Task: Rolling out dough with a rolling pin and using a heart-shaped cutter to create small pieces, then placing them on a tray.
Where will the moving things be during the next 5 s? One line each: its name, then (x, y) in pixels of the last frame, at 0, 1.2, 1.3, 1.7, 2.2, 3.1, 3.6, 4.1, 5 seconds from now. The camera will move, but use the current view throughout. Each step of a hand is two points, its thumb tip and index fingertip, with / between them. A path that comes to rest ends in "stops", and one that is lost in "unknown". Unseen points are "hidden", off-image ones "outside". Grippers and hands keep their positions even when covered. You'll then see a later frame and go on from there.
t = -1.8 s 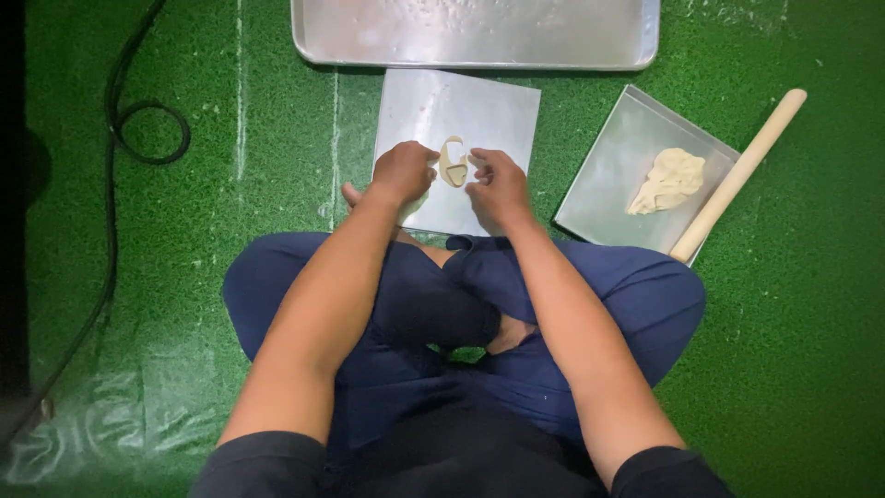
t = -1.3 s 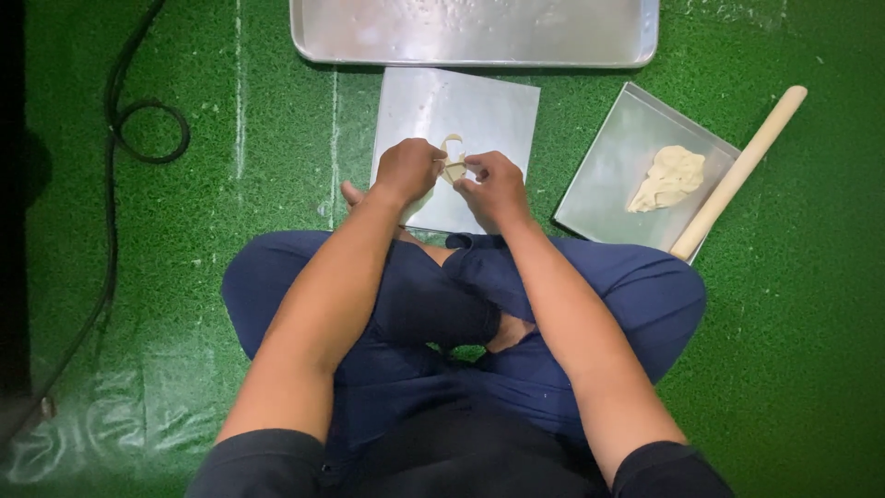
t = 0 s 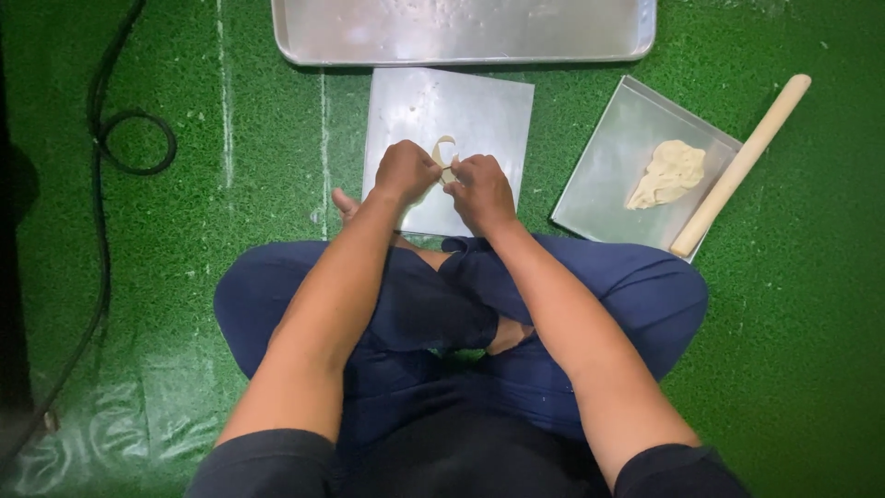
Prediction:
metal heart-shaped cutter: (448, 176) (447, 181) (448, 181) (449, 180) (450, 182) (466, 160) (493, 155) (491, 162) hidden
left hand: (435, 170)/(432, 172) (432, 158)/(424, 167) (435, 161)/(422, 167) (436, 162)/(422, 167) (435, 163)/(422, 166) (433, 159)/(422, 161) (437, 145)/(433, 141) (439, 166)/(441, 125) (432, 155)/(438, 156)
right hand: (451, 186)/(454, 170) (442, 193)/(454, 176) (446, 189)/(452, 173) (449, 187)/(452, 175) (450, 186)/(453, 176) (461, 169)/(473, 151) (488, 163)/(499, 146) (483, 169)/(490, 143) (470, 166)/(459, 162)

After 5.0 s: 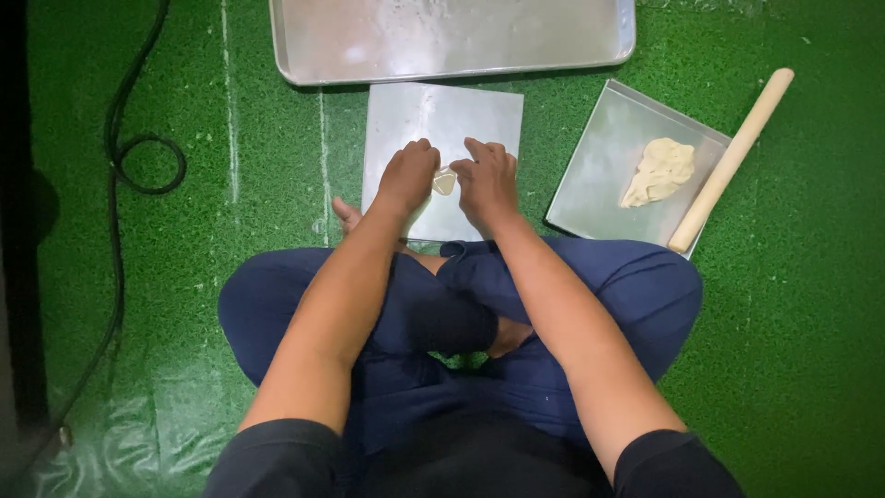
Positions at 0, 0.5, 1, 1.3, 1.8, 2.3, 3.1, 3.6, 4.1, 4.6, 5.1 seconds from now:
small scrap of dough: (441, 170) (443, 172) (444, 174) (442, 172) (439, 180) (440, 187) (452, 156) (469, 143) (464, 137) (469, 134) hidden
left hand: (427, 166)/(433, 167) (427, 165)/(430, 168) (423, 166)/(427, 170) (427, 168)/(428, 167) (433, 173)/(430, 176) (428, 194)/(426, 194) (451, 162)/(460, 155) (459, 155)/(464, 122) (460, 141)/(470, 124) (466, 148)/(475, 108) (465, 141)/(478, 117)
right hand: (463, 175)/(453, 171) (462, 174)/(457, 174) (457, 173)/(454, 172) (457, 174)/(455, 176) (453, 176)/(449, 181) (453, 182)/(449, 181) (465, 140)/(464, 146) (475, 131)/(477, 119) (473, 127)/(458, 124) (477, 120)/(464, 126) (469, 123)/(460, 136)

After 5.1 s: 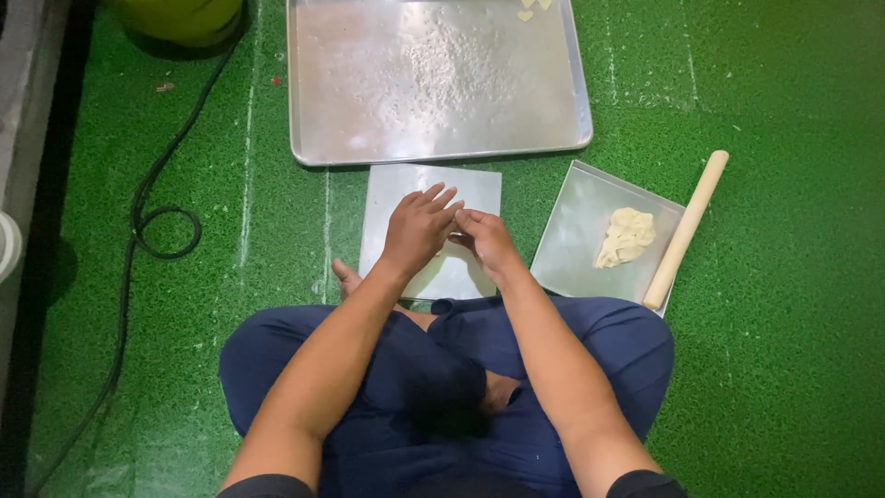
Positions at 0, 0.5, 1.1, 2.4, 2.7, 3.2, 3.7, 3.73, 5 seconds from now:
small scrap of dough: hidden hidden (454, 222) (451, 217) (452, 221) (452, 217) (452, 217) (449, 211) (392, 207)
left hand: (454, 222)/(464, 204) (453, 225)/(460, 208) (452, 228)/(462, 207) (451, 224)/(460, 207) (452, 227)/(462, 205) (446, 221)/(458, 209) (443, 222)/(455, 203) (439, 217)/(449, 199) (392, 215)/(415, 199)
right hand: (457, 209)/(450, 220) (455, 207)/(443, 220) (458, 208)/(447, 221) (457, 208)/(446, 222) (453, 212)/(448, 225) (454, 208)/(444, 218) (457, 211)/(444, 214) (457, 209)/(445, 206) (438, 243)/(440, 237)

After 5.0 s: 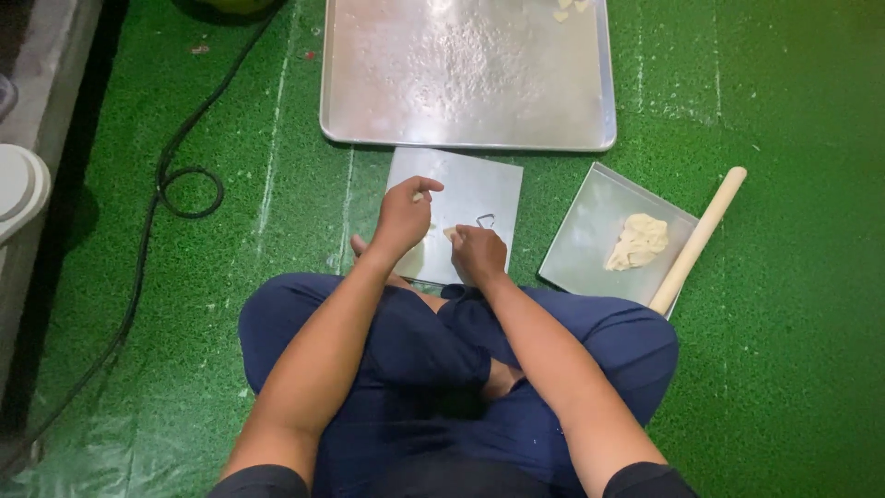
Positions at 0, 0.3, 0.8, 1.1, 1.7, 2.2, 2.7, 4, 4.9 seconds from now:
small scrap of dough: (418, 196) (419, 200) (423, 206) (425, 209) (429, 215) (431, 218) (432, 217) (428, 215) hidden
left hand: (418, 205)/(441, 190) (418, 206)/(441, 192) (419, 210)/(428, 198) (419, 212)/(423, 200) (421, 217)/(428, 204) (427, 223)/(431, 213) (428, 222)/(433, 212) (426, 221)/(430, 210) (438, 193)/(440, 211)
right hand: (457, 237)/(459, 231) (460, 232)/(462, 231) (459, 230)/(460, 235) (459, 236)/(459, 236) (457, 240)/(459, 243) (450, 241)/(453, 242) (454, 242)/(455, 236) (451, 241)/(448, 230) (470, 217)/(469, 201)

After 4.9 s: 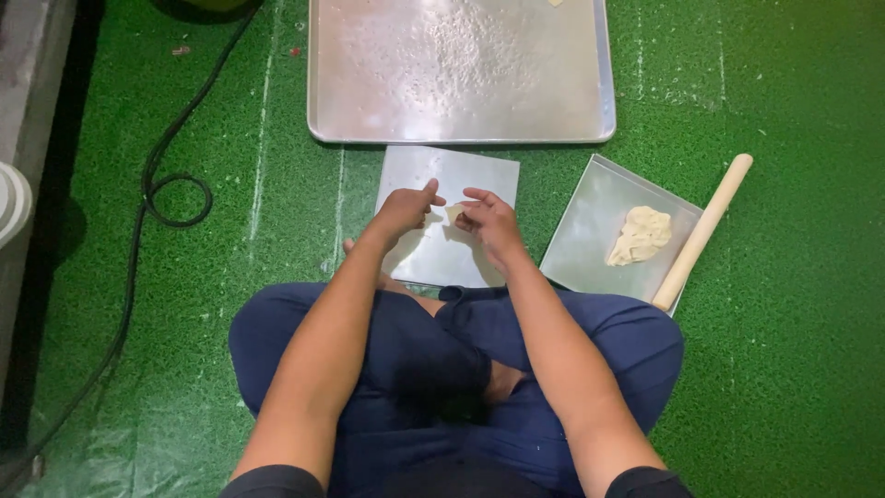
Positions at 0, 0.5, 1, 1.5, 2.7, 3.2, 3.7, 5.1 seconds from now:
heart-shaped dough piece: (454, 213) (455, 204) (456, 200) (464, 197) (574, 15) (573, 7) outside outside
small scrap of dough: hidden hidden hidden hidden (433, 219) (432, 214) (434, 217) (452, 205)
left hand: (435, 184)/(437, 202) (447, 202)/(444, 202) (446, 201)/(445, 201) (454, 205)/(450, 203) (455, 224)/(461, 219) (455, 218)/(460, 215) (457, 221)/(461, 219) (456, 210)/(462, 200)
right hand: (468, 208)/(467, 192) (470, 206)/(471, 187) (457, 212)/(465, 193) (462, 200)/(468, 186) (575, 25)/(579, 19) unknown

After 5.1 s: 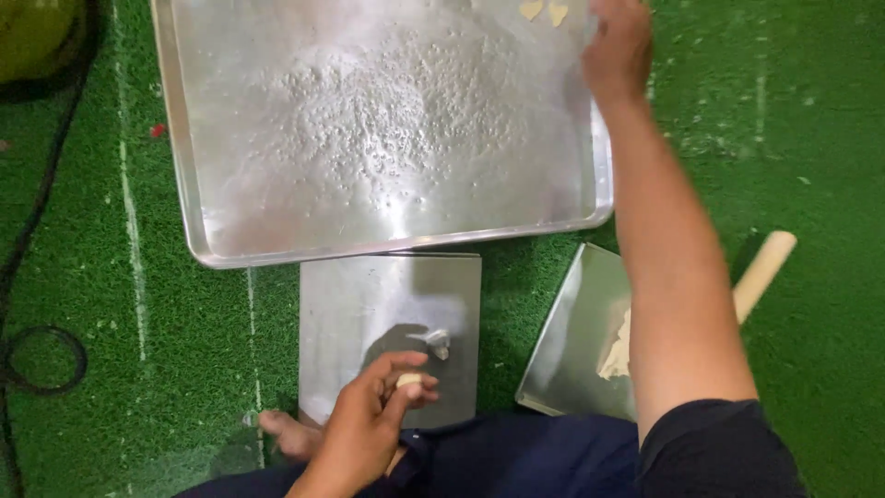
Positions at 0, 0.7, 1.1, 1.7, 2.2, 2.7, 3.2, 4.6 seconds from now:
metal heart-shaped cutter: (438, 343) (438, 343) (438, 343) (438, 343) (438, 343) (438, 343) (438, 343) (461, 314)
small scrap of dough: (409, 380) (469, 396) (471, 378) (473, 371) (470, 373) (462, 362) (458, 368) (415, 329)
left hand: (415, 391)/(424, 363) (464, 401)/(479, 390) (469, 392)/(484, 363) (464, 394)/(478, 377) (459, 391)/(479, 375) (453, 380)/(467, 358) (458, 386)/(471, 373) (413, 335)/(413, 318)
right hand: (600, 35)/(586, 20) (474, 379)/(457, 374) (482, 377)/(469, 359) (476, 359)/(469, 354) (470, 362)/(461, 353) (468, 357)/(453, 343) (459, 355)/(450, 346) (464, 336)/(460, 294)

